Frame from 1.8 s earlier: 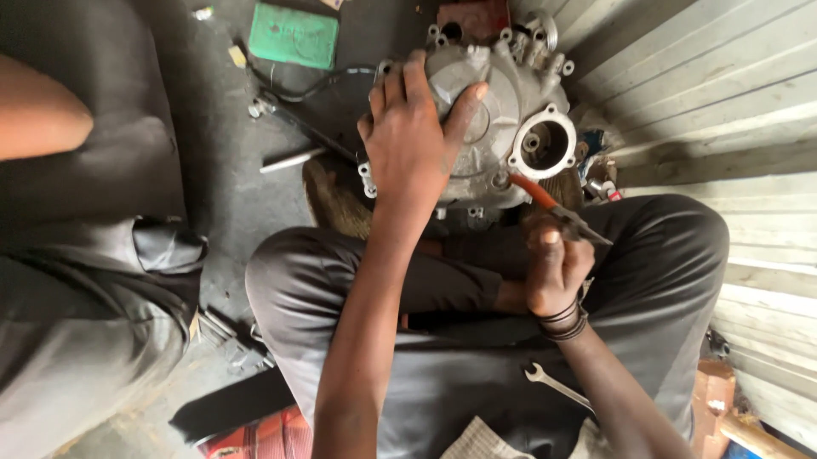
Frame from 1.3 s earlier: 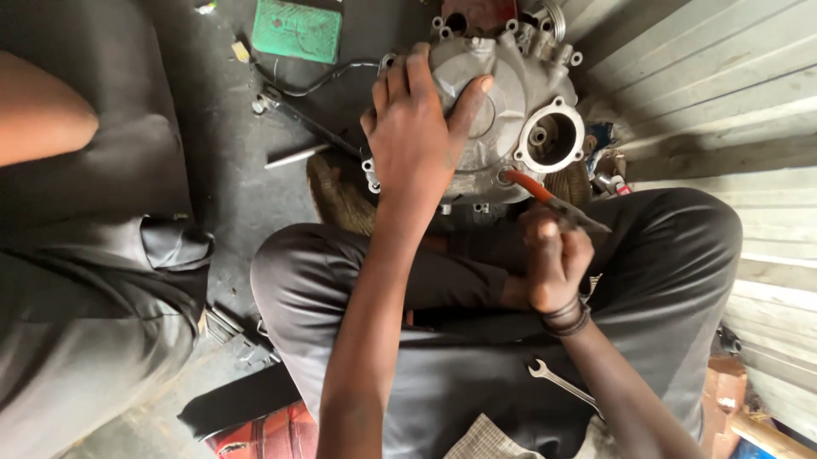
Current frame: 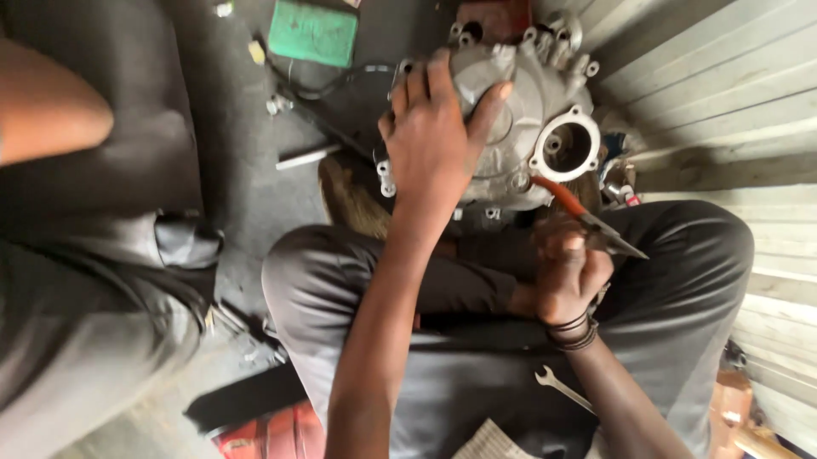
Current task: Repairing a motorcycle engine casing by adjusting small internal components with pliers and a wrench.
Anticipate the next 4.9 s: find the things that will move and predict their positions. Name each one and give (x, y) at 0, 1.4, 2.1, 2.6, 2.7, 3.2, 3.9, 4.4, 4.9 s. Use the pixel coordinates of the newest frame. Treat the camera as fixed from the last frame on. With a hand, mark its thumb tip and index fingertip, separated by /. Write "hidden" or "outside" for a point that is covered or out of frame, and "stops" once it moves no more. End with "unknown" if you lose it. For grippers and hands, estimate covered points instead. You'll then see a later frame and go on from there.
orange-handled pliers: (585, 221) (620, 216) (558, 237) (553, 216) (548, 217) (561, 217) (560, 211) (566, 200) (565, 192)
right hand: (569, 232)/(544, 230) (615, 225)/(593, 207) (562, 211)/(558, 265) (543, 212)/(566, 234) (541, 218)/(565, 239) (562, 218)/(568, 228) (558, 220)/(588, 228) (557, 198)/(599, 244) (562, 206)/(580, 197)

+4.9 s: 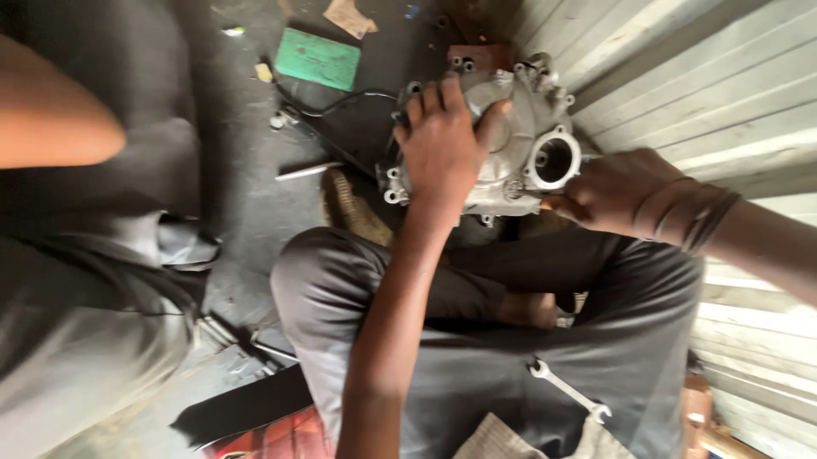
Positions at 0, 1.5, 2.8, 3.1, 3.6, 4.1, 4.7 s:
orange-handled pliers: (549, 201) (588, 277) (546, 266) (538, 266) (525, 267) (521, 285) (581, 374)
silver motorcycle engine casing: (485, 140) (492, 121) (483, 99) (484, 86) (490, 99) (504, 118) (537, 159)
left hand: (503, 107)/(445, 81) (504, 99)/(447, 76) (499, 101)/(442, 65) (501, 105)/(443, 63) (501, 99)/(446, 68) (510, 100)/(458, 67) (551, 150)/(505, 106)
right hand: (548, 213)/(561, 206) (600, 258)/(583, 290) (554, 236)/(534, 255) (539, 227)/(519, 243) (541, 241)/(520, 258) (546, 254)/(515, 294) (577, 397)/(594, 372)

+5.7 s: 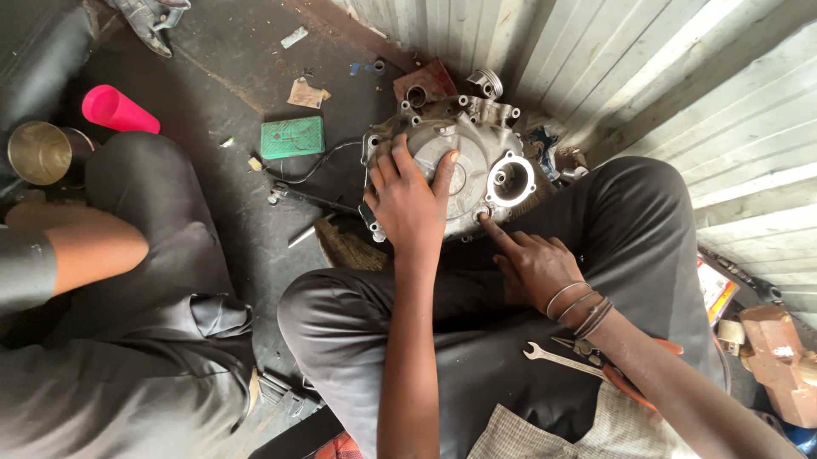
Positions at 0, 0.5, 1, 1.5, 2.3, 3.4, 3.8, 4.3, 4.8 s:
silver motorcycle engine casing: (447, 172) (450, 169) (453, 170) (468, 167) (474, 172) (455, 164) (447, 157) (451, 167) (449, 172)
left hand: (455, 156)/(400, 139) (456, 154)/(401, 137) (458, 154)/(403, 137) (461, 157)/(406, 137) (472, 165)/(416, 135) (428, 150)/(387, 130) (439, 163)/(382, 132) (461, 179)/(400, 140) (477, 213)/(414, 138)
right hand: (499, 261)/(484, 216) (497, 254)/(484, 216) (496, 261)/(490, 215) (663, 363)/(673, 332) (727, 387)/(732, 371) (725, 373)/(725, 366) (582, 224)/(578, 208) (488, 208)/(491, 198) (490, 206)/(497, 203)

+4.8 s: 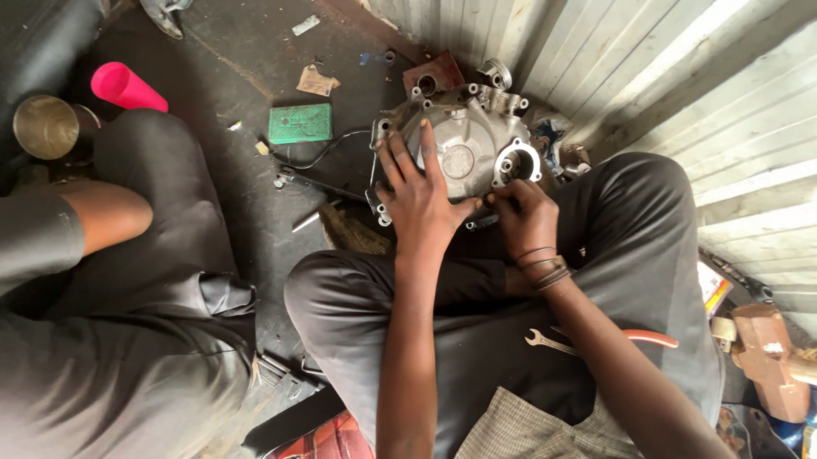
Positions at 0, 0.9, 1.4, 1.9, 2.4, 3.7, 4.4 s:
orange-handled pliers: (620, 339) (620, 339) (635, 380) (539, 247) (526, 226) (533, 237) (561, 253)
silver motorcycle engine casing: (454, 158) (454, 162) (452, 161) (448, 161) (444, 162) (437, 164) (443, 160)
right hand: (493, 195)/(500, 193) (616, 391)/(608, 311) (674, 412)/(651, 372) (561, 234)/(541, 263) (538, 216)/(541, 251) (543, 212)/(538, 235) (584, 232)/(568, 254)

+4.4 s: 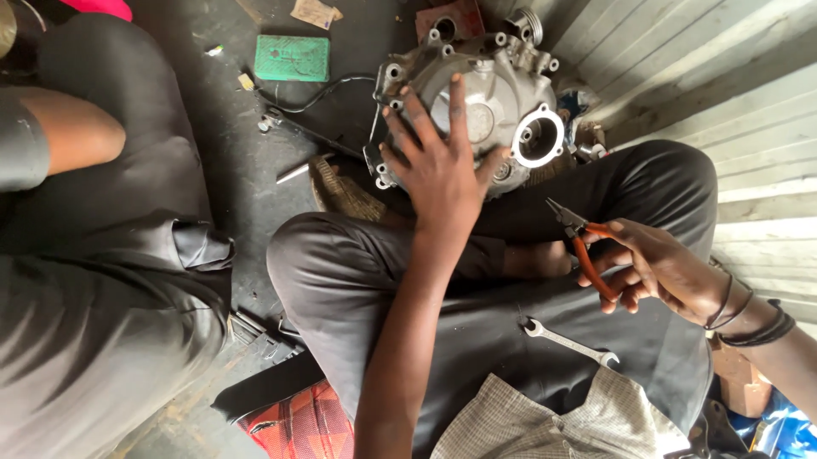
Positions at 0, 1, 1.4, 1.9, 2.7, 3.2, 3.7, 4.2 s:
orange-handled pliers: (582, 237) (494, 168) (490, 167) (490, 170) (485, 166) (486, 170) stops
silver motorcycle engine casing: (470, 117) (405, 63) (412, 68) (416, 73) (414, 76) stops
left hand: (509, 154)/(455, 82) (399, 63)/(333, 49) (414, 60)/(353, 49) (416, 60)/(351, 46) (419, 60)/(366, 66) (412, 58)/(368, 68) stops
right hand: (613, 218)/(586, 238) (517, 192)/(490, 177) (506, 177)/(492, 164) (508, 182)/(488, 168) (505, 180)/(480, 168) (507, 182)/(490, 175) stops

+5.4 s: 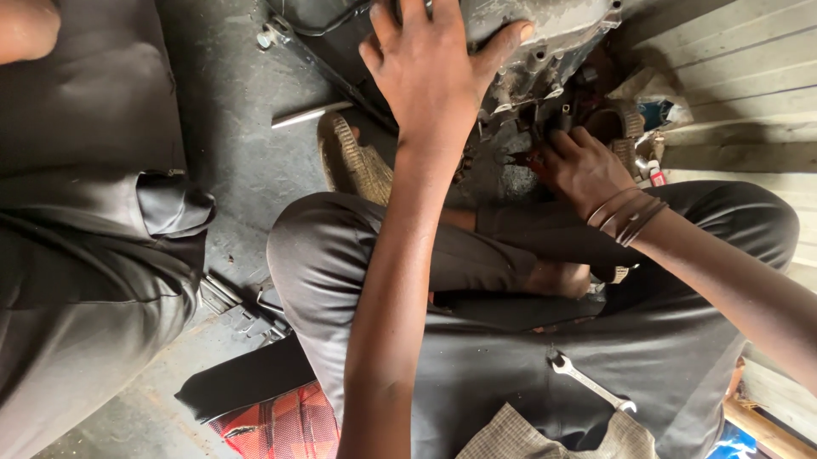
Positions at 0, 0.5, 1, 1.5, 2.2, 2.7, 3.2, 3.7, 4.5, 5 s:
left hand: (526, 27)/outside (529, 23)/outside (530, 24)/outside (526, 22)/outside (524, 22)/outside (523, 18)/outside (521, 18)/outside (521, 8)/outside stops
right hand: (558, 171)/(531, 153) (554, 167)/(532, 148) (544, 164)/(527, 145) (544, 164)/(533, 143) (528, 172)/(532, 144) (524, 176)/(540, 155) (522, 155)/(546, 135) (529, 154)/(551, 155) (530, 150)/(566, 155) (525, 144)/(553, 148)

